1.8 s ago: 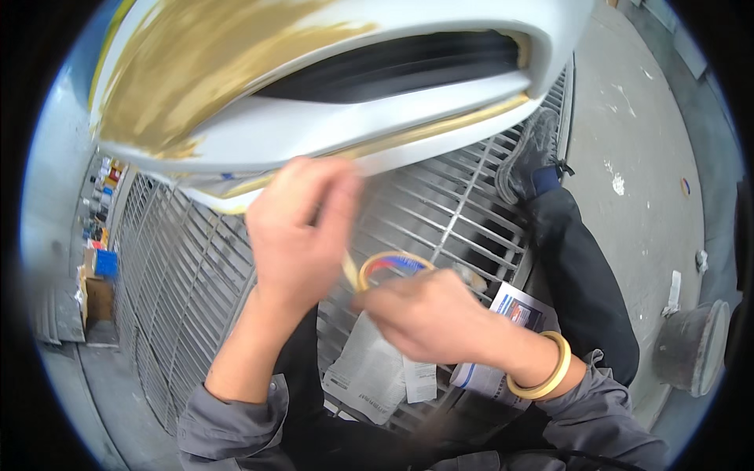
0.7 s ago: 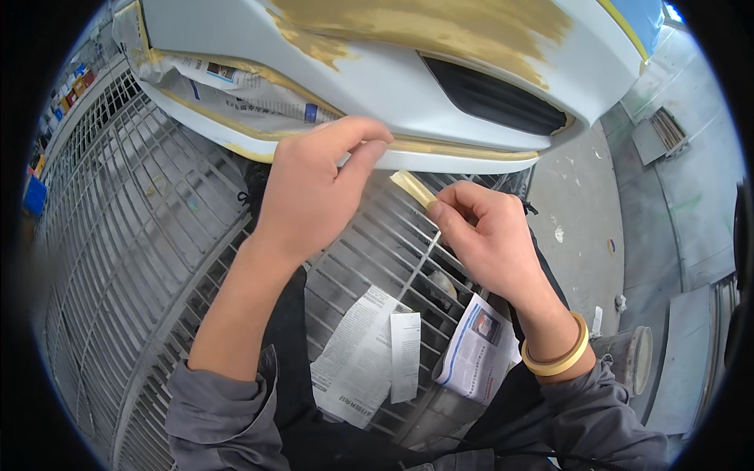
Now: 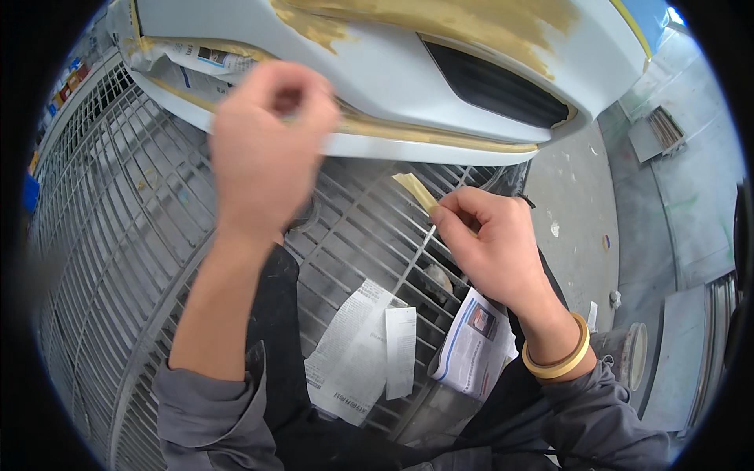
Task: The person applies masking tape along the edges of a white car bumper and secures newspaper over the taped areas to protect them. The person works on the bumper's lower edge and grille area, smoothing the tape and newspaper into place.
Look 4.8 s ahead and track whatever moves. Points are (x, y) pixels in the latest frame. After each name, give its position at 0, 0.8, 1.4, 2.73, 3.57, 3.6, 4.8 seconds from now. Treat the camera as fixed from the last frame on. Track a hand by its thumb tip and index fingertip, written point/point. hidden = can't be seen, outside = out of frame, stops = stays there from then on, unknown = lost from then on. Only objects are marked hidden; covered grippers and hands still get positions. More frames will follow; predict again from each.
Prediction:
roll of masking tape with red and blue core: (468, 221) (437, 196) (455, 147) (444, 128) (444, 131) (445, 132) (464, 151)
long strip of masking tape: (416, 191) (421, 141) (446, 62) (434, 50) (434, 47) (435, 48) (440, 59)
left hand: (337, 94)/(335, 91) (392, 126)/(391, 125) (375, 84)/(384, 76) (401, 79)/(408, 57) (409, 81)/(407, 60) (410, 81)/(407, 60) (394, 85)/(401, 72)
right hand: (440, 211)/(444, 218) (432, 167)/(427, 179) (451, 89)/(441, 100) (440, 72)/(437, 78) (440, 72)/(436, 79) (441, 72)/(437, 80) (468, 110)/(447, 76)

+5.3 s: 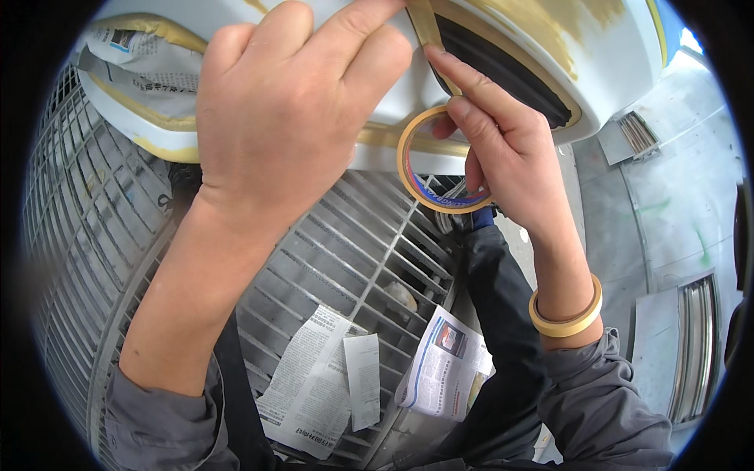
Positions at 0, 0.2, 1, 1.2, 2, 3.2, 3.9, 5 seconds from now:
roll of masking tape with red and blue core: (448, 159) (446, 160) (450, 157) (448, 156) (479, 190) (472, 177) (484, 168) (503, 178)
long strip of masking tape: (426, 31) (426, 33) (431, 36) (425, 32) (459, 84) (447, 79) (457, 91) (460, 95)
left hand: (346, 66)/(359, 47) (359, 63)/(374, 46) (363, 75)/(380, 49) (346, 67)/(360, 54) (385, 89)/(387, 84) (404, 108)/(389, 106) (422, 125)/(416, 116) (414, 134)/(422, 123)
right hand: (457, 103)/(431, 57) (455, 101)/(431, 57) (455, 100)/(431, 57) (457, 100)/(429, 58) (491, 142)/(463, 100) (471, 122)/(444, 94) (492, 116)/(463, 87) (496, 126)/(462, 106)

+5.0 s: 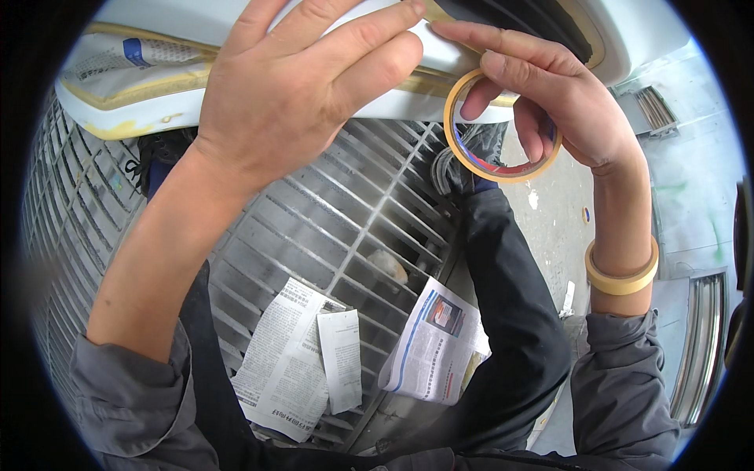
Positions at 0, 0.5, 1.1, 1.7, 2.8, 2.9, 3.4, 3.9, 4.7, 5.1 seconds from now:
roll of masking tape with red and blue core: (502, 124) (504, 122) (514, 136) (525, 128) (563, 164) (562, 153) (554, 132) (562, 137) (555, 140) (552, 132)
long strip of masking tape: (434, 14) (430, 13) (435, 23) (434, 19) (426, 24) (422, 23) (410, 14) stops
left hand: (371, 65)/(383, 51) (381, 61)/(384, 53) (357, 62)/(407, 43) (353, 60)/(415, 41) (388, 69)/(449, 56) (381, 69)/(447, 55) (384, 67)/(448, 56) (375, 69)/(450, 54) (427, 93)/(483, 81) (447, 99)/(496, 87)
right hand: (488, 53)/(443, 33) (488, 48)/(445, 30) (504, 92)/(461, 69) (516, 74)/(478, 46) (566, 151)/(550, 124) (565, 141)/(551, 111) (558, 115)/(547, 83) (567, 122)/(557, 87) (562, 118)/(547, 88) (557, 110)/(540, 86)

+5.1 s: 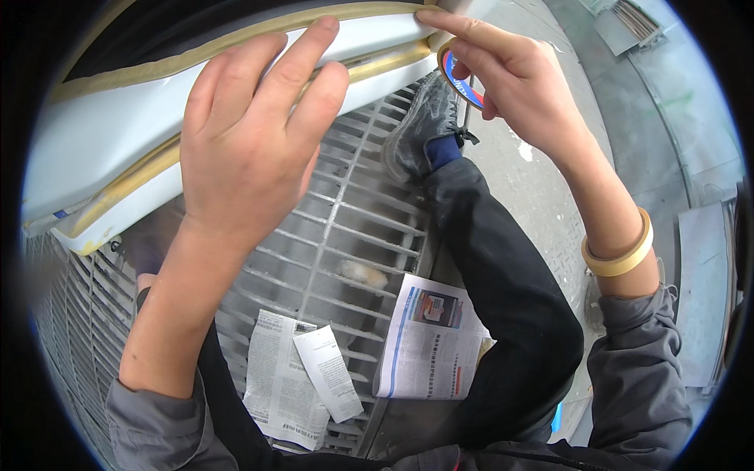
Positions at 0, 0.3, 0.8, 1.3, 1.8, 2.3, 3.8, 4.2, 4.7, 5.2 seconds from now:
roll of masking tape with red and blue core: (464, 75) (462, 73) (461, 72) (480, 77) (500, 83) (482, 91) (474, 255) (472, 255) stops
long strip of masking tape: (245, 35) (242, 37) (240, 41) (234, 43) (244, 33) (183, 65) (244, 42) stops
left hand: (297, 106)/(330, 67) (326, 99)/(358, 63) (364, 92)/(377, 69) (370, 87)/(375, 76) (376, 81)/(401, 57) (349, 54)/(420, 14) (378, 101)/(378, 101) (340, 100)/(361, 86) (431, 118)/(428, 110) (467, 124)/(428, 106)
right hand: (458, 44)/(424, 26) (456, 41)/(428, 25) (453, 45)/(420, 19) (455, 69)/(430, 36) (469, 125)/(453, 109) (451, 145)/(440, 135) (471, 294)/(461, 301) (468, 297)/(460, 303) (467, 291)/(458, 299) (460, 289)/(453, 291)

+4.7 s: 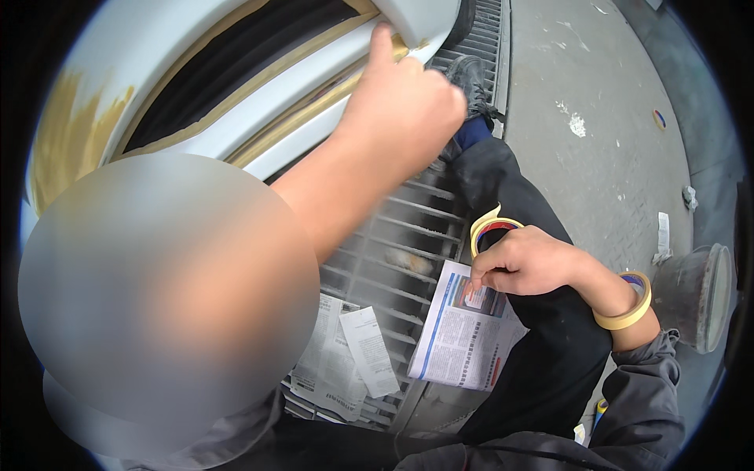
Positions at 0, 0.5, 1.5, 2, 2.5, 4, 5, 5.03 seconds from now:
roll of masking tape with red and blue core: (500, 240) (496, 237) (495, 237) (495, 238) (492, 231) (499, 262) (487, 253) (485, 251)
left hand: (427, 112)/(423, 104) (450, 113)/(408, 104) (276, 212)/(235, 200) (205, 215)/(173, 205) (176, 196)/(151, 185) (389, 83)/(381, 76) (402, 231)/(393, 201) (404, 232)/(395, 206)
right hand: (492, 279)/(483, 287) (486, 278)/(479, 279) (483, 273)/(474, 275) (487, 268)/(479, 272) (488, 267)/(479, 271) (488, 300)/(473, 300) (469, 255)/(452, 222) (469, 250)/(454, 224)

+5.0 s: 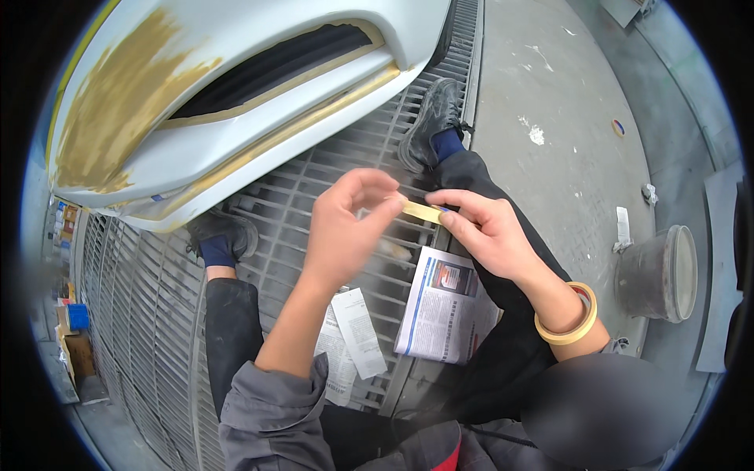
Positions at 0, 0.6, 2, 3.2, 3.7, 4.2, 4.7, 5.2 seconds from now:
roll of masking tape with red and blue core: (459, 218) (434, 171) (385, 148) (377, 143) (369, 122) (353, 152) (320, 164) (326, 175)
short piece of masking tape: (422, 212) (359, 64) (365, 50) (364, 50) stops
left hand: (397, 203)/(391, 184) (337, 73)/(326, 73) (351, 63)/(344, 60) (347, 69)/(344, 57) (341, 83)/(323, 51) (321, 223)/(295, 193) (323, 237)/(304, 205) (332, 242)/(322, 208)
right hand: (447, 217)/(434, 199) (416, 132)/(401, 117) (384, 92)/(384, 52) (378, 100)/(381, 48) (362, 105)/(380, 48) (360, 98)/(379, 54) (326, 115)/(325, 68) (333, 119)/(333, 67)

